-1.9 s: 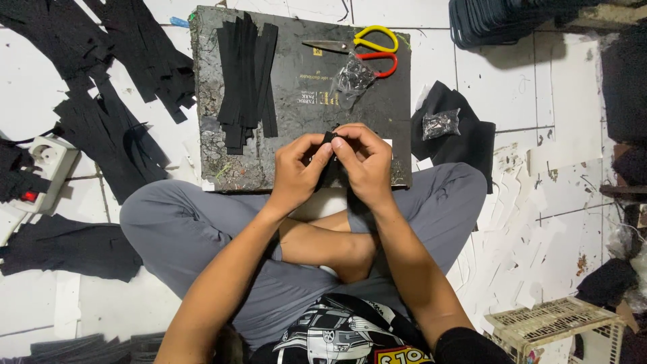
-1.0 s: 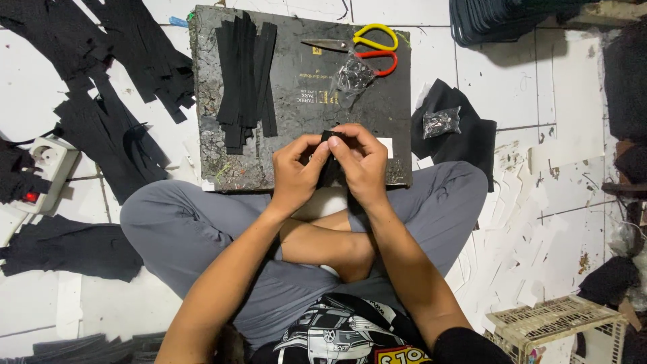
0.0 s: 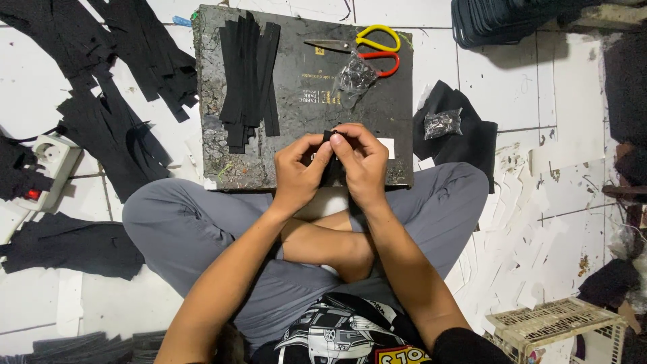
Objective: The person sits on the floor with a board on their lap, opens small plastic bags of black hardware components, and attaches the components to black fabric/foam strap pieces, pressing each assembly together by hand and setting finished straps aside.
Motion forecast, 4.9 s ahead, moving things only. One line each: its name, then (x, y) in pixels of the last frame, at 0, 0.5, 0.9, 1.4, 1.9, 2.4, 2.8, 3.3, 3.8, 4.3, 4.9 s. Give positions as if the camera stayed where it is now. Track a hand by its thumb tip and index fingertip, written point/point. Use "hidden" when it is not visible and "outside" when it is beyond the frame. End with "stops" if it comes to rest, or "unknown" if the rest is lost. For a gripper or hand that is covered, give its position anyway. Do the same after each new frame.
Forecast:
left hand: (330, 144)/(334, 145) (328, 144)/(334, 146) (327, 144)/(333, 146) (328, 144)/(334, 146) (326, 140)/(330, 143) (324, 140)/(330, 144) (321, 136)/(323, 139) (324, 137)/(325, 140) (325, 137)/(325, 140) (326, 137)/(326, 140) (328, 143)/(329, 144)
right hand: (334, 139)/(332, 136) (335, 140)/(333, 136) (334, 141)/(333, 137) (336, 142)/(335, 138) (338, 140)/(336, 136) (335, 139)/(336, 130) (336, 139)/(335, 130) (336, 139)/(335, 131) (336, 140)/(335, 132) (335, 140)/(334, 132) (343, 137)/(347, 117)

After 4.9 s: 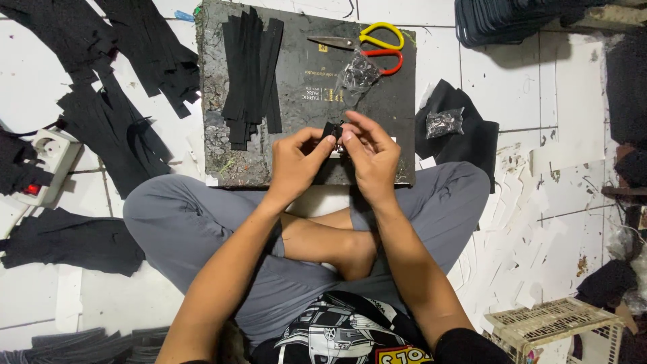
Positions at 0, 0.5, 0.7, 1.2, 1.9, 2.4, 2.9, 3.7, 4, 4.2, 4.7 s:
left hand: (330, 140)/(331, 141) (336, 142)/(339, 141) (337, 142)/(340, 142) (335, 140)/(339, 140) (334, 139)/(337, 140) (335, 138)/(337, 139) (335, 141)/(337, 140) (330, 141)/(334, 143) (325, 138)/(332, 140) (322, 127)/(327, 128) (322, 124)/(324, 129)
right hand: (346, 135)/(350, 114) (337, 133)/(335, 126) (338, 131)/(334, 127) (336, 133)/(335, 127) (336, 135)/(335, 132) (337, 135)/(337, 132) (344, 129)/(340, 127) (336, 137)/(334, 139) (343, 133)/(339, 139) (341, 135)/(338, 145) (330, 138)/(330, 140)

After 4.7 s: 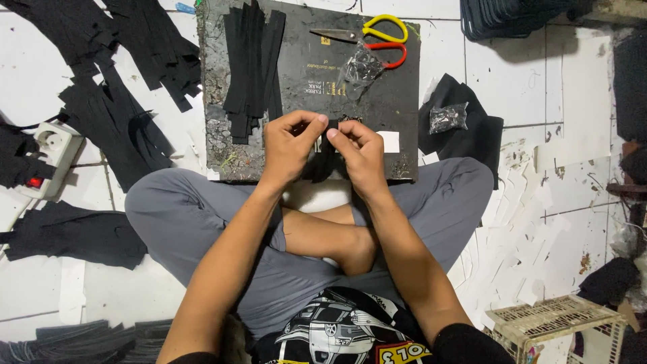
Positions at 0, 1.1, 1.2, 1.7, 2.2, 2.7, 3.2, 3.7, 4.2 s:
black zipper strip: (326, 157) (322, 136) (323, 138) (317, 136) (344, 128) (338, 127) (331, 127) (331, 144) (317, 134)
left hand: (324, 120)/(326, 125) (313, 113)/(315, 115) (317, 115)/(319, 117) (311, 108)/(314, 108) (320, 121)/(318, 110) (314, 116)/(310, 97) (304, 114)/(318, 112) (323, 122)/(321, 128) (300, 104)/(306, 107)
right hand: (332, 134)/(331, 136) (326, 142)/(328, 125) (332, 134)/(328, 125) (326, 142)/(327, 136) (351, 130)/(346, 131) (349, 135)/(346, 133) (344, 135)/(340, 131) (329, 128)/(324, 133) (334, 126)/(315, 131)

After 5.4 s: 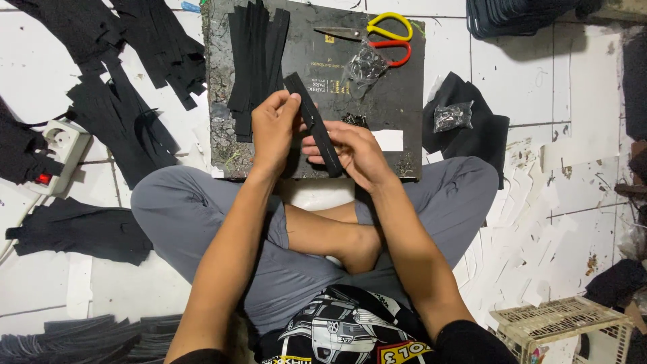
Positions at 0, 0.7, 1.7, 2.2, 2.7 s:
black zipper strip: (314, 125) (361, 117) (408, 104) (410, 96) (443, 100)
left hand: (298, 96)/(303, 97) (315, 108)/(315, 111) (367, 110)/(364, 115) (353, 94)/(355, 95) (409, 128)/(412, 120)
right hand: (331, 131)/(315, 126) (404, 120)/(409, 108) (455, 92)/(454, 85) (454, 86)/(461, 69) (481, 73)/(482, 50)

